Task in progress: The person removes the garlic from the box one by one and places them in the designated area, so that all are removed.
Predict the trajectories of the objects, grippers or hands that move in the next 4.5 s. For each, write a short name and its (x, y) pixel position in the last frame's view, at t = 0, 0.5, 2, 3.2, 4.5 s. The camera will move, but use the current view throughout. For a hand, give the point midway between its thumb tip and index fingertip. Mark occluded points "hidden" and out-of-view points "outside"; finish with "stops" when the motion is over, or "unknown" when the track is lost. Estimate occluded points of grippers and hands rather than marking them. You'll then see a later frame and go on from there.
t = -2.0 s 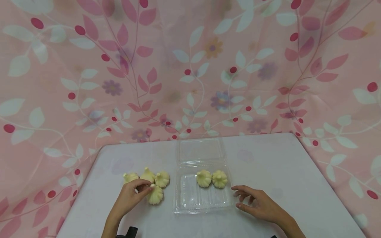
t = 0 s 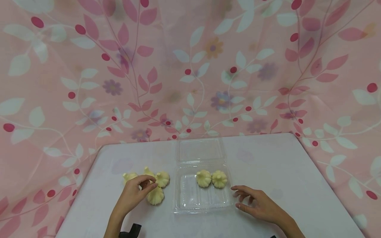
left hand: (154, 185) (160, 183) (176, 178) (184, 175) (189, 174)

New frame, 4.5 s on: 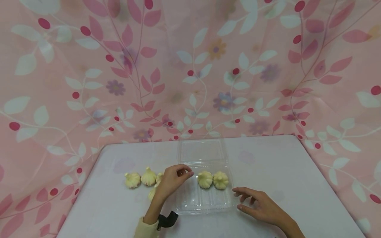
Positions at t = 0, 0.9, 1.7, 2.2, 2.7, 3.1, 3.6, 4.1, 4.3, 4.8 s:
pale yellow garlic bulb: (205, 180) (205, 180) (205, 180) (206, 180) (206, 180) (205, 182) (203, 183) (201, 183) stops
left hand: (191, 174) (195, 176) (198, 176) (200, 177) (201, 177) (200, 177) (199, 178) (197, 178) (196, 178) (194, 178)

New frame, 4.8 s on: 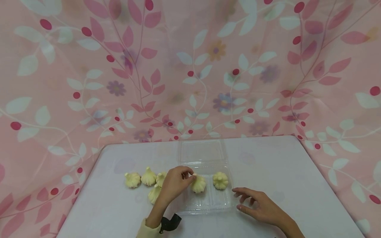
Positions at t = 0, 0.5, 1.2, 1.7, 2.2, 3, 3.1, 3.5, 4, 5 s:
pale yellow garlic bulb: (198, 184) (195, 182) (189, 180) (184, 179) (181, 178) (174, 178) (174, 178) (171, 177) (165, 177) (154, 178)
left hand: (193, 178) (189, 176) (183, 175) (177, 174) (173, 173) (167, 173) (166, 173) (163, 173) (157, 173) (145, 174)

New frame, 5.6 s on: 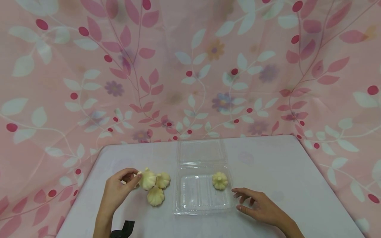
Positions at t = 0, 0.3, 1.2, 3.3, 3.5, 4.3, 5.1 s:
pale yellow garlic bulb: (147, 180) (145, 181) (140, 187) (141, 194) stops
left hand: (138, 175) (135, 177) (131, 181) (136, 189) stops

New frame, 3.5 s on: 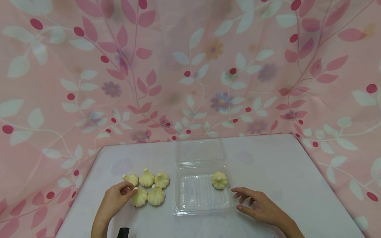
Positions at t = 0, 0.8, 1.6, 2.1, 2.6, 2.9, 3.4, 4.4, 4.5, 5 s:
left hand: (135, 190) (136, 189) (137, 189) (139, 186) (142, 184) (145, 183) (150, 182) (162, 179) (163, 180) (170, 178)

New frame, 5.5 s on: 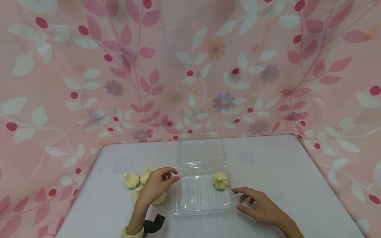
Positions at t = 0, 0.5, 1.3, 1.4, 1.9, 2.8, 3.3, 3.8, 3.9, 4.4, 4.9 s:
left hand: (177, 178) (183, 177) (191, 177) (192, 177) (196, 177) (206, 179) (209, 179) (212, 179) (213, 179) (216, 179) (218, 180)

